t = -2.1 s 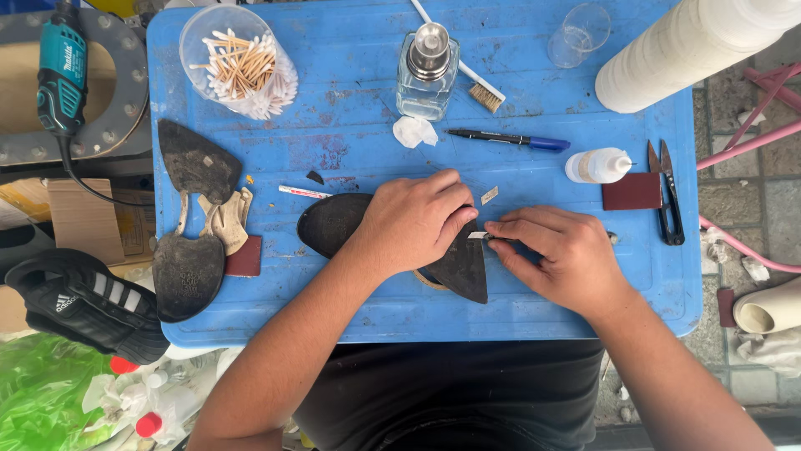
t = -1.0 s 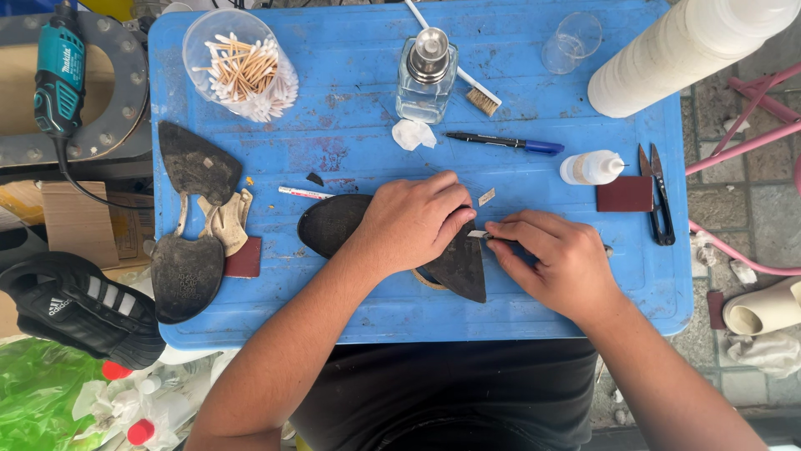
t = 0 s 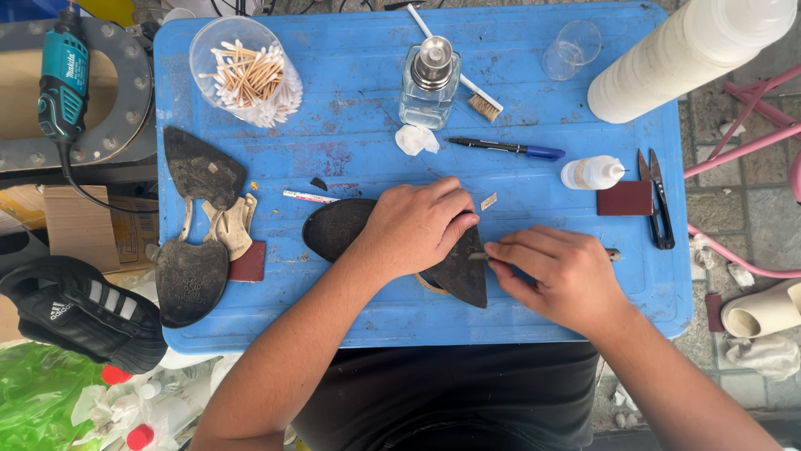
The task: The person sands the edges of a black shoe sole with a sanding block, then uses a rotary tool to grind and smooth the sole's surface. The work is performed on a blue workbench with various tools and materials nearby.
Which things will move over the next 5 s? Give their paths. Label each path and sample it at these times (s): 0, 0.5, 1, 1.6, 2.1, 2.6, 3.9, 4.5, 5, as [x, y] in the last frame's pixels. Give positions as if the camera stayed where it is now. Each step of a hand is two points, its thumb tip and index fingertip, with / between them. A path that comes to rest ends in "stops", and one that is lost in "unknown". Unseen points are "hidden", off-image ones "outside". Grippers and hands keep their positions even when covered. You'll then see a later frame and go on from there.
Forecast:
black shoe sole with white connecting strips: [454, 271] [455, 271] [460, 255] [459, 260] stops
metal utility knife: [511, 263] [513, 268] [532, 237] [517, 239] [517, 244] [518, 248] [515, 242] [517, 249] [516, 249]
left hand: [476, 220]/[462, 216] [477, 220]/[464, 215] [479, 212]/[475, 196] [476, 224]/[483, 206] stops
right hand: [494, 266]/[493, 250] [497, 271]/[495, 254] [516, 246]/[515, 224] [496, 246]/[495, 226] [496, 247]/[494, 229] [497, 250]/[492, 231] [497, 245]/[494, 226] [498, 250]/[494, 233] [497, 252]/[495, 235]

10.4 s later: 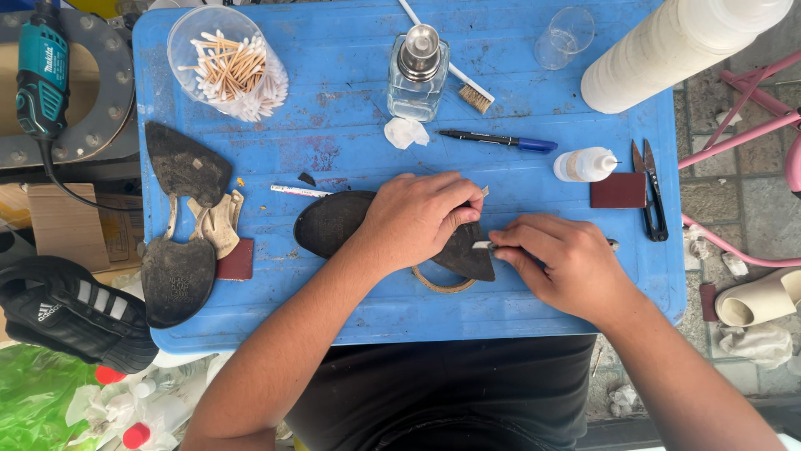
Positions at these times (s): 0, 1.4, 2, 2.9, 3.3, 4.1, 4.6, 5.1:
black shoe sole with white connecting strips: [457, 254] [452, 240] [451, 239] [452, 237] [452, 236] [445, 226] [436, 216] [398, 179]
metal utility knife: [517, 251] [492, 246] [485, 238] [489, 245] [485, 239] [499, 231] [551, 254] [672, 171]
left hand: [482, 217]/[471, 207] [462, 273]/[475, 231] [464, 272]/[472, 230] [462, 272]/[473, 229] [461, 271]/[478, 219] [450, 247]/[456, 170] [427, 192]/[431, 175] [381, 149]/[375, 138]
right hand: [500, 256]/[501, 242] [498, 255]/[497, 242] [496, 249]/[491, 237] [492, 253]/[491, 243] [494, 247]/[494, 240] [499, 237]/[506, 225] [540, 265]/[547, 248] [655, 187]/[676, 163]

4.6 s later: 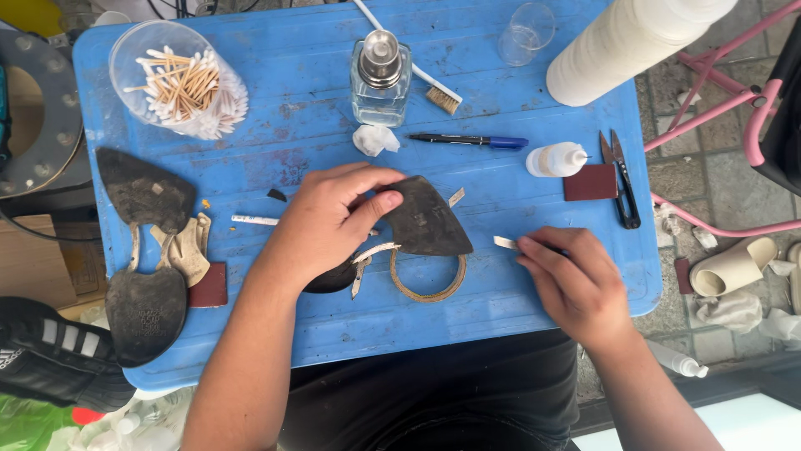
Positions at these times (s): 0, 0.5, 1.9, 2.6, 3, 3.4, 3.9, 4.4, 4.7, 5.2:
black shoe sole with white connecting strips: [416, 219] [374, 185] [372, 186] [401, 208] [430, 243] [427, 247] [430, 250] [432, 251] stops
metal utility knife: [532, 248] [641, 158] [596, 142] stops
dark red sanding block: [589, 183] [589, 183] [525, 231] [520, 250] [484, 259] [462, 232] [464, 233] [478, 270] [470, 248] [482, 278]
yellow tape roll: [427, 267] [427, 267] [299, 143] [283, 149] stops
left hand: [403, 197]/[407, 179] [353, 157]/[346, 146] [328, 174]/[289, 139] [380, 192]/[380, 173] [437, 261]/[438, 217] [438, 278]/[433, 226] [438, 278]/[418, 247] [439, 279]/[419, 245] [438, 281]/[416, 246] [439, 280]/[407, 253]
right hand: [522, 259]/[527, 242] [626, 173]/[644, 149] [545, 233]/[540, 222] [525, 248]/[514, 232] [475, 263]/[478, 239] [455, 234]/[462, 221] [459, 239]/[468, 232] [463, 258]/[474, 254] [460, 255]/[470, 250] [468, 269]/[472, 262]

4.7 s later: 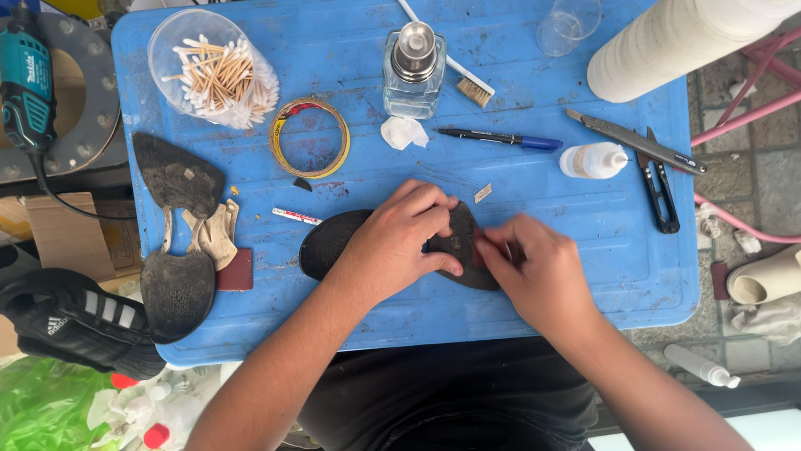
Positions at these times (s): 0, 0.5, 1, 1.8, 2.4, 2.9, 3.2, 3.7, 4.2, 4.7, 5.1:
dark red sanding block: [493, 244] [504, 276] [485, 247] [496, 265] [478, 231] [483, 237] [531, 284] [521, 252] [486, 208] [490, 210] [486, 204]
left hand: [458, 275]/[438, 239] [460, 274]/[428, 246] [460, 274]/[424, 253] [462, 276]/[434, 246] [456, 272]/[444, 230] [453, 276]/[441, 234] [456, 273]/[450, 228] [453, 249]/[450, 208] [454, 268]/[448, 214] [457, 267]/[450, 221] [451, 265]/[444, 222]
right hand: [483, 250]/[493, 245] [490, 265]/[494, 257] [478, 243]/[484, 235] [484, 258]/[494, 252] [472, 227]/[481, 223] [478, 234]/[486, 232] [526, 288]/[531, 271] [510, 258]/[511, 241] [473, 216]/[485, 207] stops

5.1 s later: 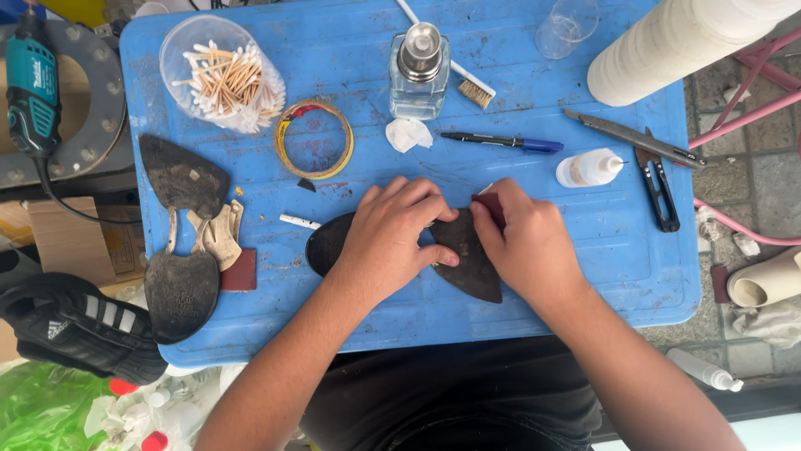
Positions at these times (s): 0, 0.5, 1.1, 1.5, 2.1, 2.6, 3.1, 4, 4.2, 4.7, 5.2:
black shoe sole with white connecting strips: [461, 247] [460, 245] [463, 245] [463, 246] [464, 244] [464, 242] [459, 254] [381, 245] [355, 240] [345, 205] [312, 209]
dark red sanding block: [488, 207] [497, 249] [499, 230] [501, 231] [505, 244] [510, 264] [536, 289] [505, 222] [522, 174] [491, 102] [495, 113]
thin white marking pen: [299, 222] [299, 222] [299, 222] [299, 222] [299, 222] [299, 222] [299, 222] [299, 222] [299, 222] [358, 239] [389, 247]
left hand: [453, 267]/[446, 224] [457, 270]/[447, 224] [461, 268]/[453, 222] [460, 268]/[453, 222] [462, 268]/[455, 220] [463, 268]/[462, 214] [455, 247]/[449, 204] [365, 212]/[362, 204] [323, 206]/[323, 196] [301, 214]/[294, 201] [378, 258]/[375, 242]
right hand: [477, 215]/[489, 211] [481, 240]/[498, 237] [484, 230]/[498, 228] [484, 230]/[499, 230] [491, 244]/[505, 241] [495, 264]/[515, 263] [525, 298]/[531, 289] [523, 238]/[515, 212] [526, 179]/[524, 147] [502, 126]/[509, 111] [599, 217]/[680, 185]

